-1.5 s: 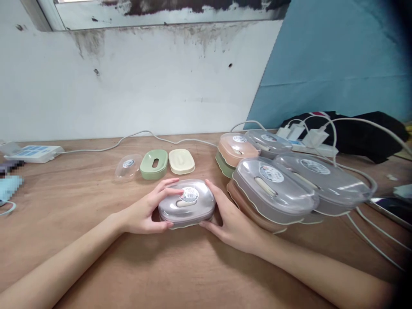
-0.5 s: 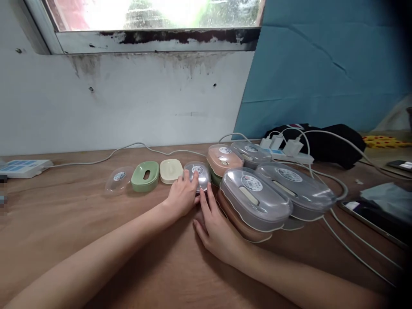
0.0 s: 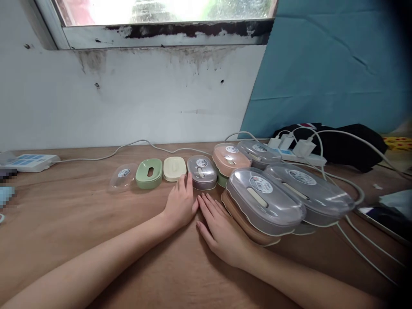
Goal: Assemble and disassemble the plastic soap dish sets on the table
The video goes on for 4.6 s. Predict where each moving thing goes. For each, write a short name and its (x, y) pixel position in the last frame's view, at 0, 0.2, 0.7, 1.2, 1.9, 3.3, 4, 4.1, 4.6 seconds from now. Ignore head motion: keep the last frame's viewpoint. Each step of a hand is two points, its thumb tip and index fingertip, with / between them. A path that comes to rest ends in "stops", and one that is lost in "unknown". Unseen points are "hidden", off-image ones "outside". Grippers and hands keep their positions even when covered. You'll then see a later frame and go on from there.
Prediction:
green slotted soap tray: (149, 173) (149, 173) (149, 173) (149, 173) (149, 173) (150, 178) (174, 200) (177, 209) (179, 211)
cream soap dish base: (174, 168) (174, 168) (174, 168) (173, 167) (181, 210) (177, 214) (178, 222) (179, 225) (178, 214)
left hand: (195, 198)/(192, 176) (183, 233)/(192, 206) (170, 244)/(186, 214) (182, 191)/(185, 177) (176, 235)/(167, 191) (158, 193)/(154, 179) (158, 222)/(174, 205) (161, 229)/(179, 213) (170, 239)/(181, 215)
right hand: (199, 223)/(197, 199) (196, 234)/(188, 207) (194, 246)/(181, 214) (196, 239)/(185, 220) (199, 225)/(193, 196) (199, 228)/(194, 200) (197, 227)/(194, 194) (197, 227)/(194, 192) (197, 233)/(192, 195)

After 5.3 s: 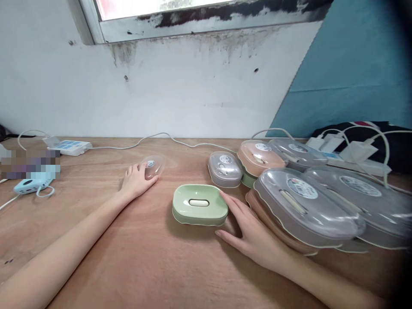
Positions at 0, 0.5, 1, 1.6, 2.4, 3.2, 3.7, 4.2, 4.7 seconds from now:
clear soap dish lid with sticker: (150, 167) (186, 178) (193, 184) (203, 203) (204, 205) (206, 148) (229, 151) stops
green slotted soap tray: (200, 204) (200, 204) (200, 208) (202, 210) (203, 212) (205, 154) (228, 158) stops
left hand: (158, 176)/(149, 163) (171, 189)/(179, 173) (181, 207)/(188, 178) (185, 225)/(203, 194) (187, 230)/(203, 192) (212, 169)/(195, 143) (237, 175)/(217, 144) (222, 186)/(209, 153) (198, 223)/(203, 198)
right hand: (220, 227)/(217, 189) (219, 227)/(221, 188) (219, 228)/(223, 187) (219, 227)/(230, 182) (220, 227)/(218, 191) (222, 224)/(214, 197) (222, 225)/(213, 198) (218, 231)/(208, 205) (216, 231)/(206, 204)

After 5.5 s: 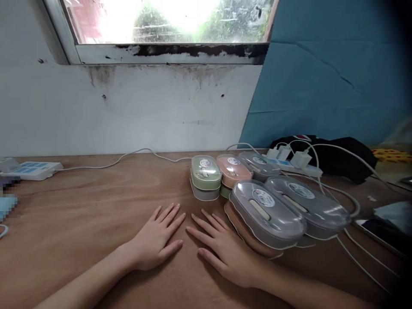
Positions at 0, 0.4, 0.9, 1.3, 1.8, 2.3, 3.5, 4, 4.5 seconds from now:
clear soap dish lid with sticker: (206, 167) (206, 167) (206, 167) (211, 165) (182, 207) (185, 228) (129, 188) stops
green slotted soap tray: (206, 175) (206, 175) (206, 175) (212, 172) (182, 213) (185, 235) (185, 231) (185, 231) (163, 190)
cream soap dish base: hidden hidden hidden hidden (183, 212) (183, 236) (184, 234) (185, 233) (188, 230)
right hand: (199, 250)/(186, 226) (199, 250)/(185, 228) (201, 270)/(182, 239) (204, 274)/(183, 250) (208, 247)/(195, 215) (200, 254)/(197, 205) (201, 252)/(190, 231) (202, 248)/(196, 212) (196, 254)/(199, 205)

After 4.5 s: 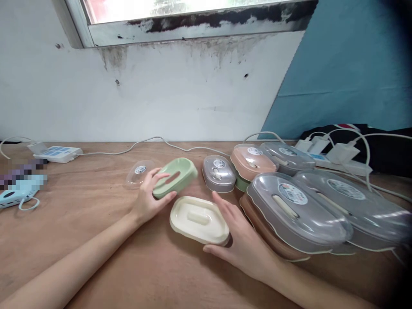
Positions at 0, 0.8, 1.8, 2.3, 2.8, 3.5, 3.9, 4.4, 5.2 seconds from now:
clear soap dish lid with sticker: (219, 169) (219, 169) (199, 223) (200, 217) (141, 167) (143, 170) (139, 168) stops
gray slotted soap tray: (219, 175) (219, 175) (199, 231) (200, 223) (194, 222) (193, 220) (197, 222) (171, 147) (170, 162)
cream soap dish base: hidden hidden (199, 237) (198, 224) (192, 225) (192, 223) (194, 226) (181, 225) (195, 172)
green slotted soap tray: (174, 178) (162, 168) (165, 175) stops
cream soap dish base: (199, 220) (188, 178) (192, 179) stops
left hand: (177, 194)/(172, 178) (172, 182)/(166, 174) (177, 186)/(172, 172) (184, 243)/(205, 190) (148, 166)/(132, 158) (153, 181)/(140, 153) (183, 254)/(209, 199) (169, 155)/(168, 152) (178, 175)/(170, 173)
right hand: (207, 245)/(212, 196) (180, 191)/(193, 185) (209, 266)/(195, 238) (215, 247)/(213, 198) (212, 249)/(207, 202) (209, 250)/(208, 198) (210, 251)/(213, 197) (205, 247)/(193, 220) (186, 171)/(190, 172)

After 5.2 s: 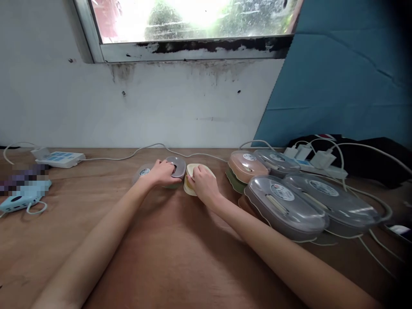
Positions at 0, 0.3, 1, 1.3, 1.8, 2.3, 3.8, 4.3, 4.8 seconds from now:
cream soap dish base: (198, 176) (196, 177) (197, 177) (205, 176) (220, 179) stops
clear soap dish lid with sticker: (286, 201) (286, 201) (286, 201) (286, 201) (286, 201) (295, 207) (151, 170) stops
gray slotted soap tray: (285, 209) (285, 209) (285, 209) (285, 209) (285, 209) (294, 215) (206, 221) (216, 220) (178, 148)
cream soap dish base: (277, 207) (277, 207) (277, 207) (277, 207) (277, 207) (286, 212) (205, 223) (212, 223) (206, 222)
left hand: (182, 179)/(173, 177) (181, 176)/(170, 175) (180, 180)/(173, 175) (181, 178)/(174, 172) (236, 199)/(259, 177) (258, 200)/(299, 184) (161, 182)/(142, 161) (212, 251)/(226, 209) (181, 159)/(173, 147)
right hand: (189, 175)/(192, 176) (185, 188)/(189, 185) (183, 190)/(185, 184) (192, 187)/(195, 181) (194, 256)/(179, 247) (203, 255)/(185, 243) (220, 243)/(221, 194) (219, 240)/(223, 192) (214, 248)/(210, 204)

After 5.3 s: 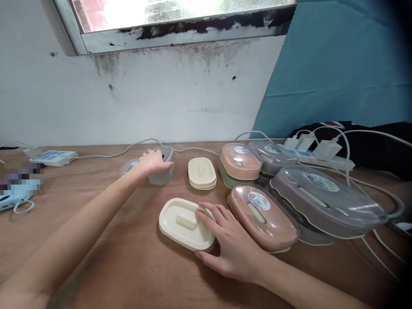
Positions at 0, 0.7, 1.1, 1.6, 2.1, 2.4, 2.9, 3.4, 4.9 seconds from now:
cream soap dish base: (187, 224) (189, 218) (198, 227) (196, 224) (203, 168) (204, 170) (201, 167) stops
pink soap tray on cream base: (261, 218) (261, 218) (261, 218) (261, 218) (261, 218) (261, 218) (263, 219) (213, 237) (204, 218)
clear soap dish lid with sticker: (263, 212) (263, 212) (263, 212) (263, 212) (263, 212) (263, 212) (262, 212) (213, 231) (136, 165)
left hand: (174, 163)/(159, 157) (192, 182)/(183, 158) (202, 248)/(194, 189) (210, 260)/(203, 193) (209, 180)/(210, 146) (205, 183)/(213, 157) (238, 212)/(259, 194) (199, 262)/(218, 211) (148, 175)/(135, 161)
right hand: (202, 253)/(195, 218) (200, 248)/(201, 215) (197, 263)/(204, 228) (195, 261)/(201, 210) (204, 246)/(203, 203) (205, 250)/(198, 212) (195, 261)/(186, 244) (201, 285)/(181, 287) (209, 235)/(220, 184)

